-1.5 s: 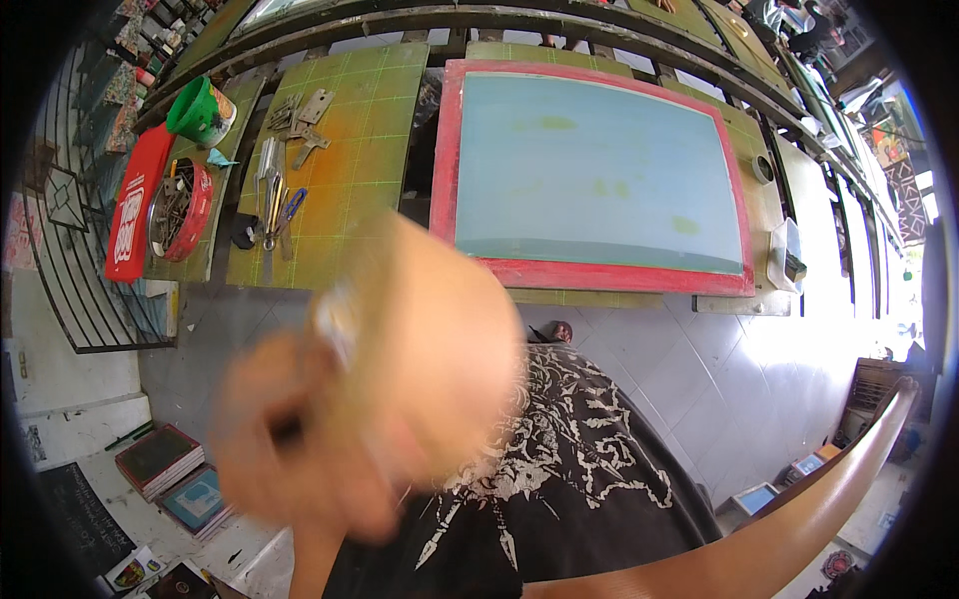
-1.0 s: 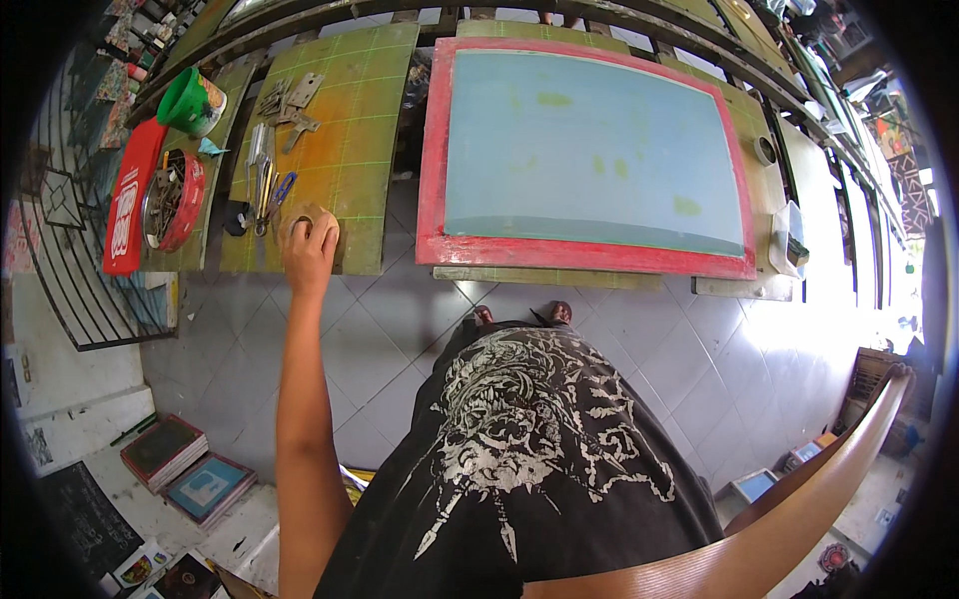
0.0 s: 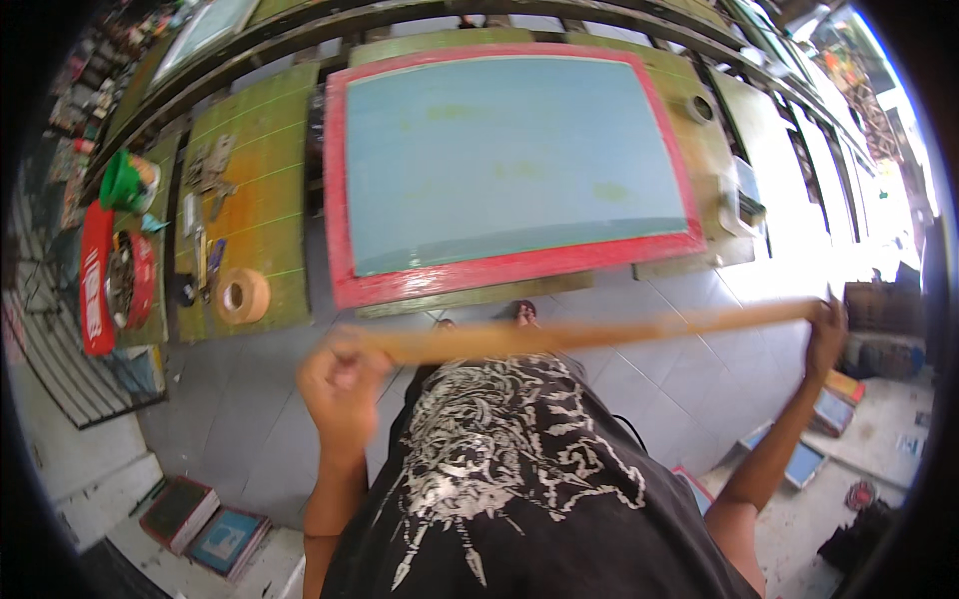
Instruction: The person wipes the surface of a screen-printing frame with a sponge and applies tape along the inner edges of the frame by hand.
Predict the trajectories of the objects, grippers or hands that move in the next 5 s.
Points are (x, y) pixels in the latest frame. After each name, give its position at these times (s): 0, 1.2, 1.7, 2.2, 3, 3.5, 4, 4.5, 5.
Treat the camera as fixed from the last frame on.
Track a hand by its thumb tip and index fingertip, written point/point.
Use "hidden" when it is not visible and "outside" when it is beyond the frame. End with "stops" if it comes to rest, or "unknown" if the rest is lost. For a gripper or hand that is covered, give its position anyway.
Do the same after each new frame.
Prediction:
strip of brown paper tape: (599, 334) (523, 257) (524, 255) (527, 257) (525, 257) (525, 258) (529, 254) stops
left hand: (381, 349)/(375, 357) (341, 270)/(344, 276) (344, 267)/(344, 271) (349, 267)/(346, 272) stops
right hand: (819, 319)/(827, 301) (684, 236)/(685, 227) (679, 234)/(684, 221) (679, 233)/(684, 223) (685, 233)/(689, 222) (685, 232)/(690, 222) (682, 232)/(689, 224) (682, 234)/(698, 225) (562, 295)/(584, 236)

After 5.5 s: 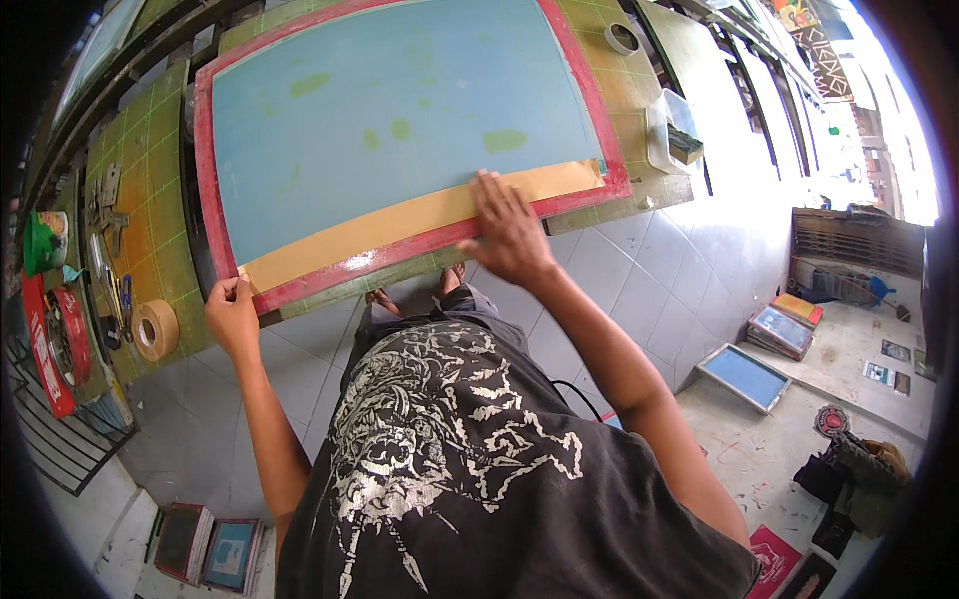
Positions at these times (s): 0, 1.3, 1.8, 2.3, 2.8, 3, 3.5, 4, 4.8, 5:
left hand: (241, 275)/(241, 286) (249, 271)/(246, 278) (234, 276)/(232, 266) (248, 273)/(231, 269) (244, 272)/(226, 273) (242, 274)/(223, 275) (237, 257)/(230, 271) (232, 261)/(214, 275) (238, 257)/(232, 272) (239, 257)/(232, 273)
right hand: (459, 242)/(478, 181) (303, 318)/(300, 246) (277, 336)/(257, 272) (543, 200)/(572, 158) (561, 194)/(586, 156) (595, 180)/(625, 157) (582, 137)/(615, 121) (495, 203)/(522, 152) (479, 239)/(515, 182) (481, 249)/(514, 191)

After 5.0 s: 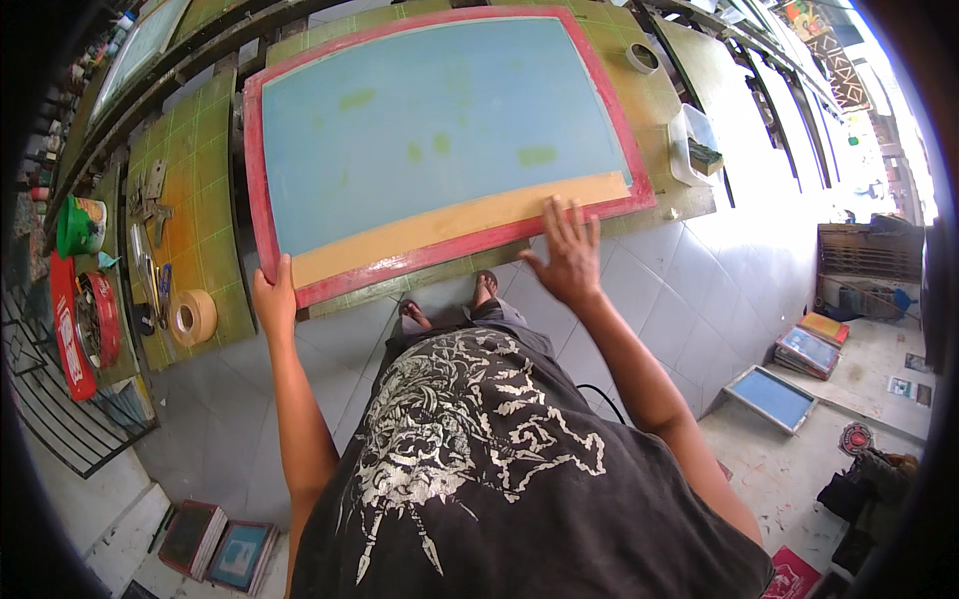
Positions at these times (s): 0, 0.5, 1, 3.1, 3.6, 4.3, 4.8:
strip of brown paper tape: (458, 220) (458, 220) (458, 220) hidden hidden outside outside
red screen-printing frame with blue mesh: (437, 135) (437, 135) (437, 135) outside outside (419, 103) (429, 139)
left hand: (284, 254)/(275, 270) (287, 253)/(279, 267) (264, 259)/(279, 257) unknown
right hand: (516, 258)/(547, 203) (398, 318)/(405, 249) (321, 342)/(304, 287) (532, 88)/(456, 84) (868, 158)/(805, 64) (541, 232)/(517, 220) (530, 232)/(508, 252)

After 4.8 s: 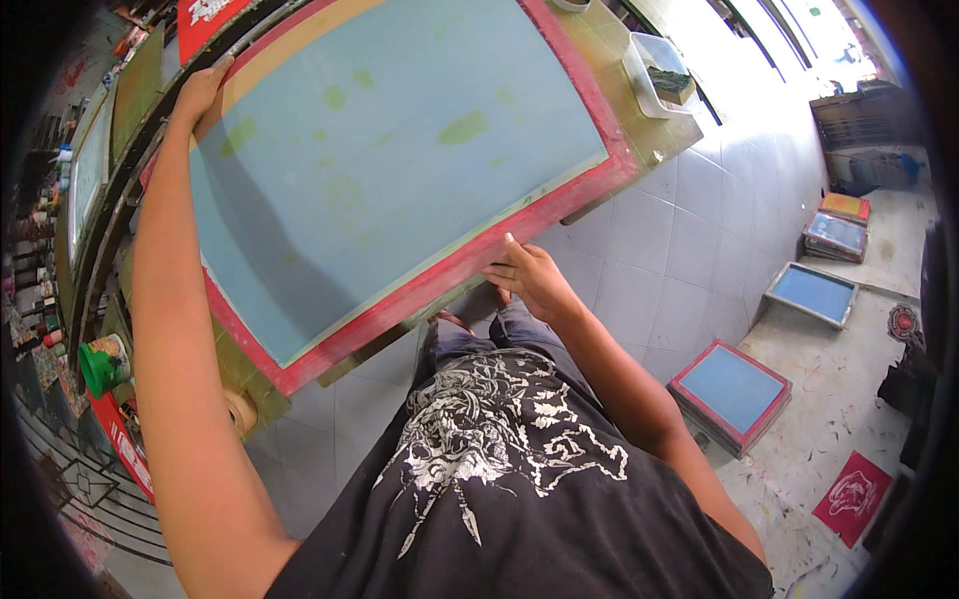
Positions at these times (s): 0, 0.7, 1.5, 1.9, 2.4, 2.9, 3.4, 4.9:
brown paper tape roll: (240, 413) (240, 413) (240, 413) (235, 407) (300, 430) (212, 408) (220, 415) (219, 413)
strip of brown paper tape: (273, 54) (312, 78) stops
green and yellow sponge: (671, 85) (671, 85) (671, 85) (671, 85) (671, 85) (670, 81) (653, 73) (655, 66)
left hand: (229, 59)/(221, 82) (260, 89)/(251, 117) (217, 416)/(197, 408) (257, 415)/(235, 406) (318, 455)/(289, 435) (224, 416)/(207, 412) (234, 422)/(210, 419) (244, 415)/(217, 415)
right hand: (509, 232)/(497, 253) (510, 243)/(490, 257) (535, 287)/(530, 282) (480, 307)/(469, 289) (373, 399)/(344, 349) (668, 88)/(676, 69) (656, 83)/(657, 69) (650, 68)/(658, 63)

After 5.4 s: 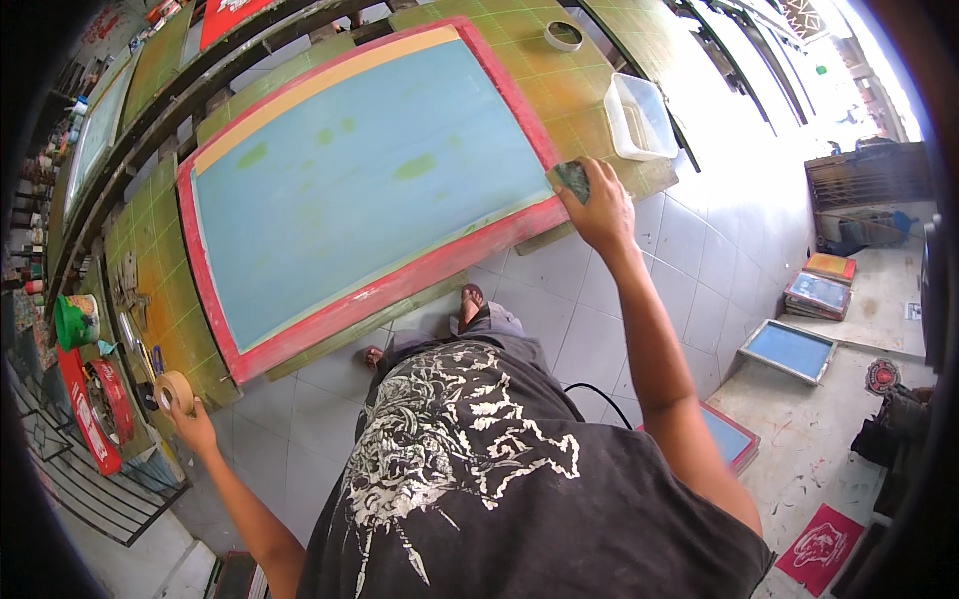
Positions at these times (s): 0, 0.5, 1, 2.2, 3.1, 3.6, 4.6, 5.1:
green and yellow sponge: (572, 180) (433, 252) (268, 342) (355, 280) (451, 232) (314, 299) (208, 387) (417, 269)
right hand: (565, 187)/(583, 162) (456, 246)/(477, 228) (306, 334)/(316, 295) (407, 263)/(416, 232) (484, 232)/(498, 207) (379, 284)/(374, 257) (254, 374)/(248, 350) (485, 230)/(495, 203)

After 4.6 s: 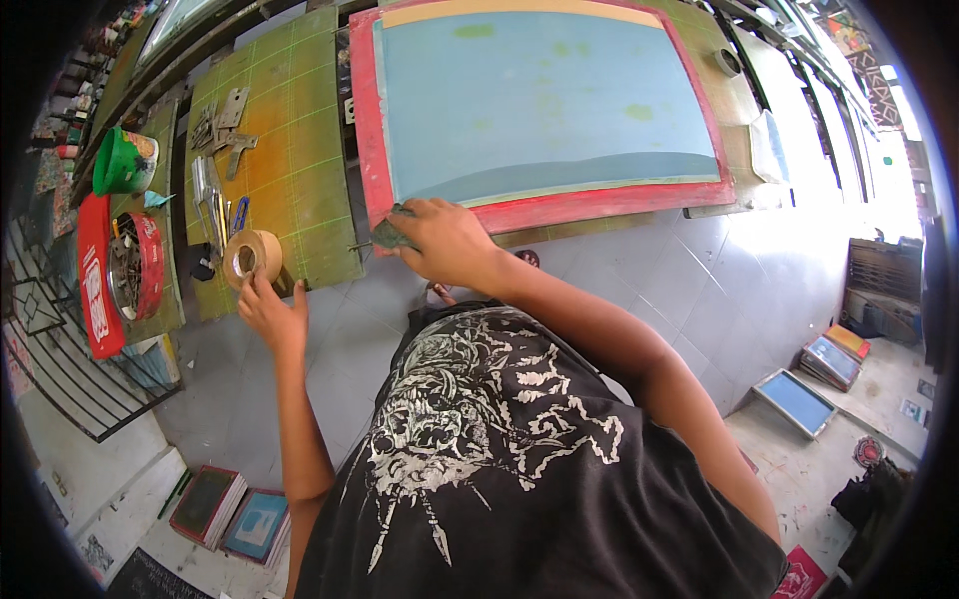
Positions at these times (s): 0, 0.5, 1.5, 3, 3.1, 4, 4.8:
brown paper tape roll: (252, 258) (250, 261) (245, 259) (458, 229) (464, 254) (343, 254) (334, 266)
green and yellow sponge: (393, 232) (670, 189) (544, 168) (785, 162) stops
left hand: (295, 284)/(259, 264) (283, 279)/(251, 264) (269, 272)/(235, 263) (480, 261)/(450, 232) (486, 271)/(459, 254) (391, 242)/(374, 232) (378, 246)/(378, 242)
right hand: (408, 248)/(404, 220) (686, 185)/(690, 168) (551, 195)/(542, 174) (508, 212)/(511, 209) (551, 212)/(555, 213) (714, 180)/(713, 182) (716, 179)/(714, 185)

